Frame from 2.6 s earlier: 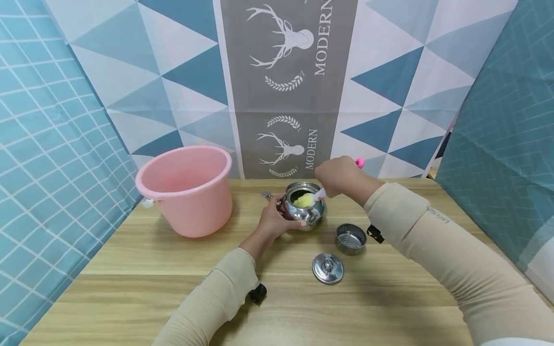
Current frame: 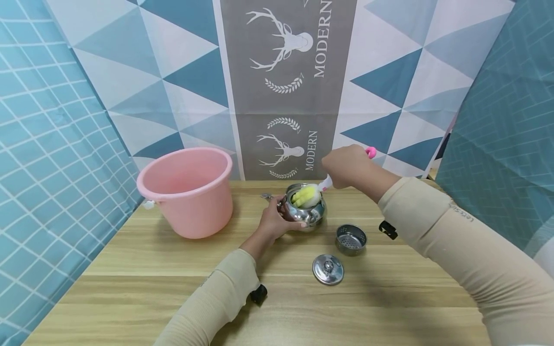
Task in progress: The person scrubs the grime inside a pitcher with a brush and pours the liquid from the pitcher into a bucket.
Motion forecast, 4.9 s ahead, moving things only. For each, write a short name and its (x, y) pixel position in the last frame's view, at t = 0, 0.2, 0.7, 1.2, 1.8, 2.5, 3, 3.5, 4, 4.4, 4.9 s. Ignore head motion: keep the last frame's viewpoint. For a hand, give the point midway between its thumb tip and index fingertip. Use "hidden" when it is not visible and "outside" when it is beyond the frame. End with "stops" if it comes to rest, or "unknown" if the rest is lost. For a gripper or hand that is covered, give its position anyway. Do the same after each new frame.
yellow sponge brush with pink handle: (325, 184) (327, 182) (331, 181) (340, 181) (350, 185) (355, 193) (356, 200) (354, 208) (354, 207) (358, 205) (361, 207)
right hand: (336, 176) (338, 175) (342, 174) (353, 183) (358, 191) (362, 200) (364, 211) (361, 218) (361, 217) (363, 216) (365, 221)

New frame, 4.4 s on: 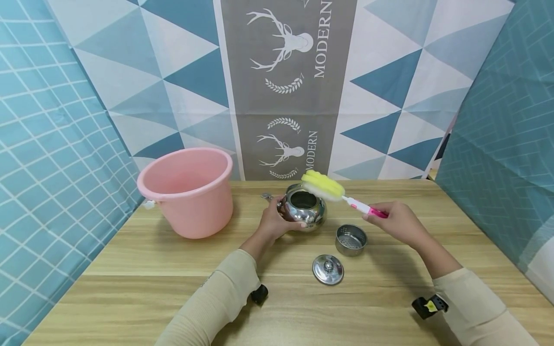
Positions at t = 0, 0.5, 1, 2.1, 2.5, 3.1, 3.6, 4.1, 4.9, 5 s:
yellow sponge brush with pink handle: (358, 205) (361, 207) (371, 205) (395, 215) (396, 221) (395, 225) (394, 228) stops
right hand: (363, 216) (365, 221) (376, 219) (399, 230) (401, 234) (398, 239) (399, 242) (402, 242) (396, 228) (392, 227)

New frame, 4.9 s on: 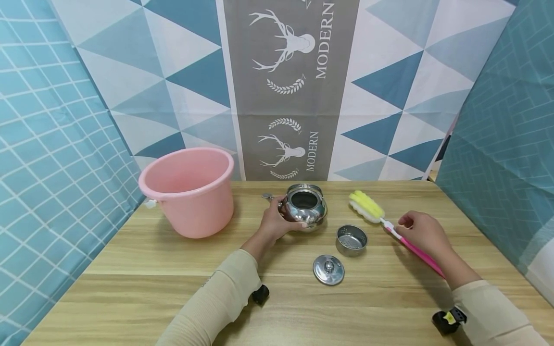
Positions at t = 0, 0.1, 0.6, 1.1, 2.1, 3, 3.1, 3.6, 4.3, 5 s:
stainless steel pitcher: (304, 209) (304, 209) (304, 208) (305, 209) (304, 208) (304, 208) (304, 209) (303, 208) (300, 203) (292, 184)
left hand: (291, 212) (291, 212) (291, 212) (292, 211) (292, 212) (292, 211) (291, 211) (291, 211) (287, 206) (277, 186)
right hand: (396, 229) (392, 228) (371, 221) (348, 208) (322, 197) (316, 199) (316, 200) (315, 199) (313, 194) (307, 171)

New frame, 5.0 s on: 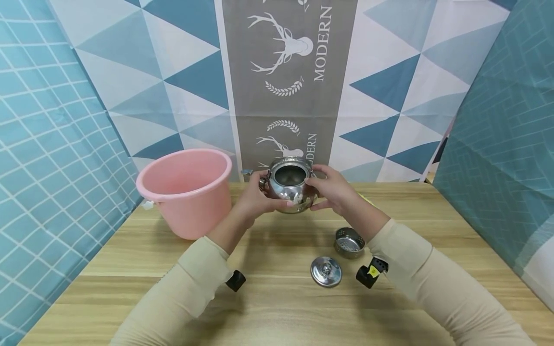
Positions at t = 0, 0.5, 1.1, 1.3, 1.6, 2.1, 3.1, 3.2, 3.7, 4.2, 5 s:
stainless steel pitcher: (290, 185) (282, 175) (261, 159) (253, 157) (241, 152) (226, 146) (208, 142) (207, 142) (207, 140) (203, 139) (201, 138)
left hand: (275, 187) (266, 177) (244, 161) (235, 159) (223, 155) (208, 148) (179, 129) (180, 131) (176, 133) stops
right hand: (305, 173) (296, 160) (276, 145) (268, 141) (256, 135) (242, 126) (219, 130) (217, 131) (215, 136) (209, 140) (205, 147)

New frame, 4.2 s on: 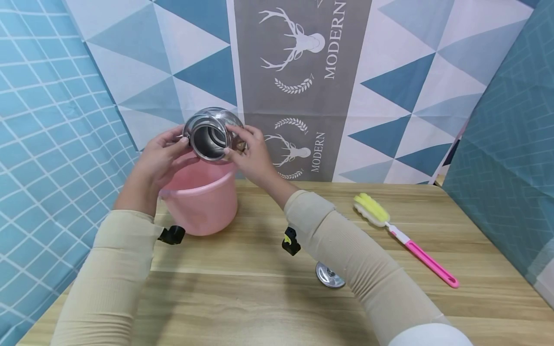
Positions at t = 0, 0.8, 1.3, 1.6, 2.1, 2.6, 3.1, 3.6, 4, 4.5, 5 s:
stainless steel pitcher: (212, 136) (210, 134) (209, 133) (208, 131) (205, 130) (203, 128) (201, 125) (197, 122) (195, 120) (192, 119) (189, 119)
left hand: (184, 130) (182, 132) (177, 122) (175, 120) (174, 122) (172, 123) (169, 122) (164, 121) (162, 120) (158, 121) (154, 124)
right hand: (219, 137) (214, 144) (212, 143) (211, 145) (213, 146) (210, 143) (207, 140) stops

